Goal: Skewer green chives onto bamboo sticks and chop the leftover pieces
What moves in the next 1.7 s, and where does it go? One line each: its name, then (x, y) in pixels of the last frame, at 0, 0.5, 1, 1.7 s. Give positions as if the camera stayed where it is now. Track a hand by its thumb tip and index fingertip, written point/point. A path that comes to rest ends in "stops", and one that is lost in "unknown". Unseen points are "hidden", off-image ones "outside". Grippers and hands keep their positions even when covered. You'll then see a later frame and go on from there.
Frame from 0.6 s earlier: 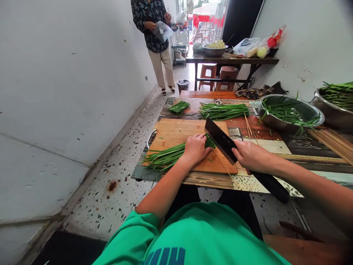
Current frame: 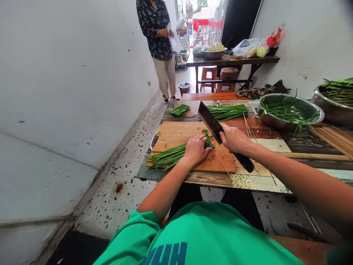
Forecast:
black cleaver: (221, 134) (233, 142) (216, 157) (212, 156)
skewered bunch of green chives: (179, 152) (191, 148) (191, 149) (195, 148)
left hand: (211, 148)/(207, 141) (206, 156)/(195, 136) (196, 154)/(191, 145) (195, 155)/(191, 147)
right hand: (221, 131)/(222, 133) (231, 140)/(232, 144) (214, 153)/(217, 158) (211, 154)/(213, 159)

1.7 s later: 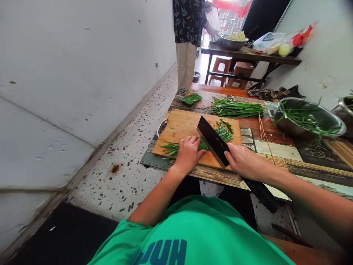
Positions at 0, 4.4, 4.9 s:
skewered bunch of green chives: (205, 142) (191, 99) (191, 99)
skewered bunch of green chives: hidden (239, 111) (250, 96)
left hand: (205, 150)/(201, 141) (255, 118)/(253, 106) (268, 89)/(266, 74)

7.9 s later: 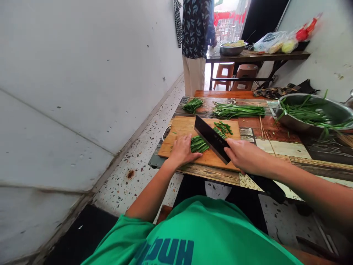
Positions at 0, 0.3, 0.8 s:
black cleaver: (226, 151) (216, 154) (212, 154)
skewered bunch of green chives: (199, 144) (204, 140) (208, 137)
left hand: (200, 155)/(192, 137) (198, 152)/(192, 144) (197, 152)/(195, 148)
right hand: (227, 148)/(228, 152) (216, 151)/(217, 156) (213, 153)/(215, 157)

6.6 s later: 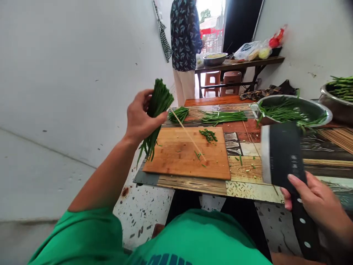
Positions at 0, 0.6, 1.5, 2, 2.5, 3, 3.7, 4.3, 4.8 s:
black cleaver: (291, 180) (231, 156) (218, 152) (217, 151) (218, 136) (205, 152) (197, 163) (195, 161) (205, 133)
skewered bunch of green chives: (155, 116) (175, 152) (176, 157) (177, 157) (179, 155) (186, 151) (192, 149) (198, 145) (196, 146)
left hand: (167, 114)/(155, 93) (191, 150)/(189, 140) (200, 149)/(196, 143) (199, 150)/(196, 145) (204, 149)/(199, 145) (187, 162)/(177, 144) (183, 161)/(179, 153) (183, 160)/(180, 155) (176, 155)/(178, 154)
right hand: (285, 175)/(288, 185) (228, 153)/(231, 157) (217, 149)/(218, 154) (213, 147)/(214, 151) (217, 136)/(218, 138) (204, 149)/(207, 155) (194, 160)/(198, 165) (191, 157)/(194, 162) (206, 138)/(207, 141)

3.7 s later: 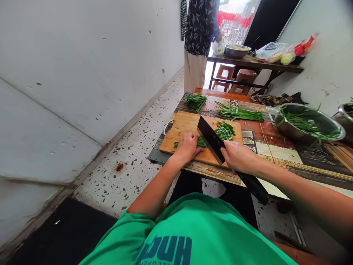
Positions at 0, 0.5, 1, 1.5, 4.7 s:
black cleaver: (223, 152) (219, 150) (239, 125) (287, 171) (285, 166)
handful of chive offcuts: hidden (186, 145) (187, 142) (273, 105) hidden
left hand: (203, 148)/(198, 139) (201, 147)/(198, 142) (195, 141)/(196, 140) (289, 101)/(285, 103) (255, 124)/(253, 114)
right hand: (222, 149)/(223, 155) (216, 146)/(218, 150) (240, 130)/(239, 133) (290, 163)/(285, 169) (288, 168)/(279, 176)

